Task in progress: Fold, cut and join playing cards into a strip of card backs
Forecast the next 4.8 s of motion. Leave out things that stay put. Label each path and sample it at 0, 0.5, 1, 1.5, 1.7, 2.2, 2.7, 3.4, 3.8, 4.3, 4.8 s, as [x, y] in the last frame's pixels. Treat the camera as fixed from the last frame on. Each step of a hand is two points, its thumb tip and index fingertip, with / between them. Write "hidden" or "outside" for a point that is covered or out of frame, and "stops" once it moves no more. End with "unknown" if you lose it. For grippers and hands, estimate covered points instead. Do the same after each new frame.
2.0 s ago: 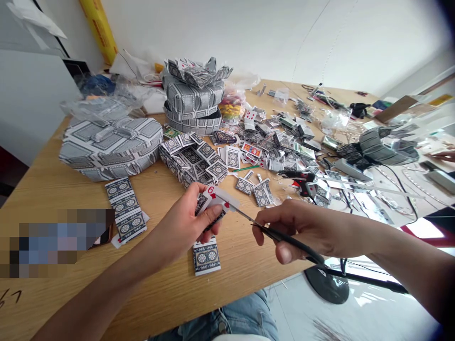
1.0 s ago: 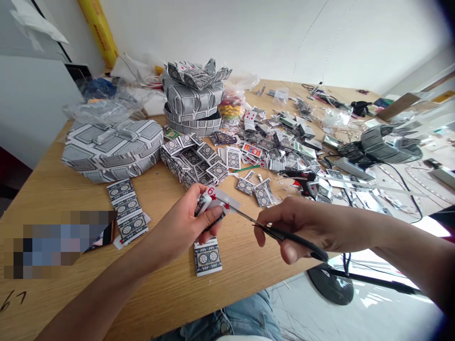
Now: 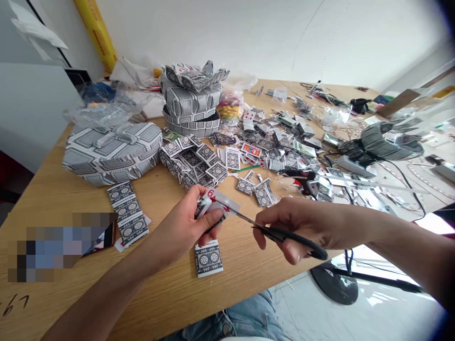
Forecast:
folded six of diamonds playing card: [215, 206] [215, 204] [217, 206] [218, 207] [218, 206] [221, 209] [223, 209] [225, 211] [210, 196] [216, 201] [232, 212]
black-handled scissors: [271, 231] [269, 231] [271, 233] [271, 233] [269, 233] [270, 233] [270, 232] [272, 235] [277, 243] [266, 194] [266, 191]
left hand: [228, 207]/[217, 205] [228, 206]/[217, 205] [231, 207]/[219, 205] [230, 208]/[220, 206] [230, 208]/[219, 207] [231, 210]/[219, 209] [238, 210]/[222, 210] [240, 213]/[222, 214] [225, 195]/[211, 198] [212, 191]/[224, 191] [244, 208]/[237, 209]
right hand: [290, 274]/[265, 252] [284, 269]/[261, 248] [293, 262]/[266, 254] [290, 265]/[267, 254] [291, 265]/[262, 255] [291, 256]/[269, 251] [300, 263]/[268, 246] [293, 257]/[274, 247] [290, 288]/[259, 247] [268, 193]/[267, 194] [236, 212]/[234, 219]

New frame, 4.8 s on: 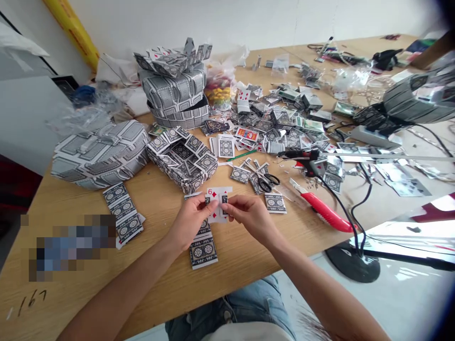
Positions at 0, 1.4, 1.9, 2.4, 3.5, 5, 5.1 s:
folded six of diamonds playing card: [218, 205] [244, 196] [246, 196] [246, 197] [243, 203] [247, 216] [246, 217]
left hand: [227, 200]/[225, 201] [255, 192]/[245, 189] [257, 192]/[249, 189] [257, 194]/[245, 187] [256, 201]/[246, 200] [241, 232]/[245, 231] [241, 232]/[246, 230]
right hand: [219, 205]/[223, 211] [251, 188]/[256, 200] [251, 187]/[260, 202] [251, 183]/[253, 196] [248, 225]/[245, 216] [259, 235]/[257, 235] [259, 235]/[257, 233]

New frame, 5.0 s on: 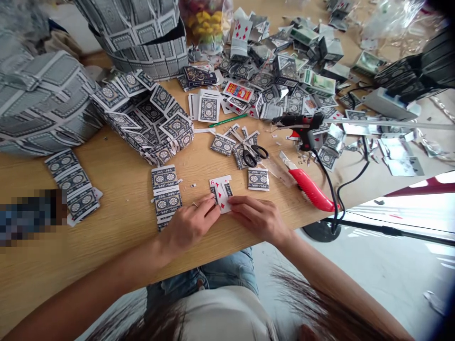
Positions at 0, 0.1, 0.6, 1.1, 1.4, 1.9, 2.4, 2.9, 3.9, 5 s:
folded six of diamonds playing card: [222, 193] [222, 194] [222, 192] [220, 190] [220, 189] [220, 188] [219, 188] [205, 183] [167, 137] [36, 86]
left hand: [212, 211]/[219, 208] [213, 211]/[219, 208] [220, 210]/[220, 210] [217, 206]/[216, 211] [215, 203]/[215, 205] [216, 201]/[207, 197] [214, 201]/[208, 194] [196, 193]/[198, 191] [137, 96]/[179, 115] unknown
right hand: [233, 213]/[231, 213] [232, 214]/[231, 212] [238, 209]/[229, 208] [231, 207]/[225, 204] [230, 201]/[226, 202] [229, 198]/[231, 193] [227, 199]/[234, 198] [206, 199]/[218, 195] [174, 131]/[185, 154] [35, 99]/[94, 142]

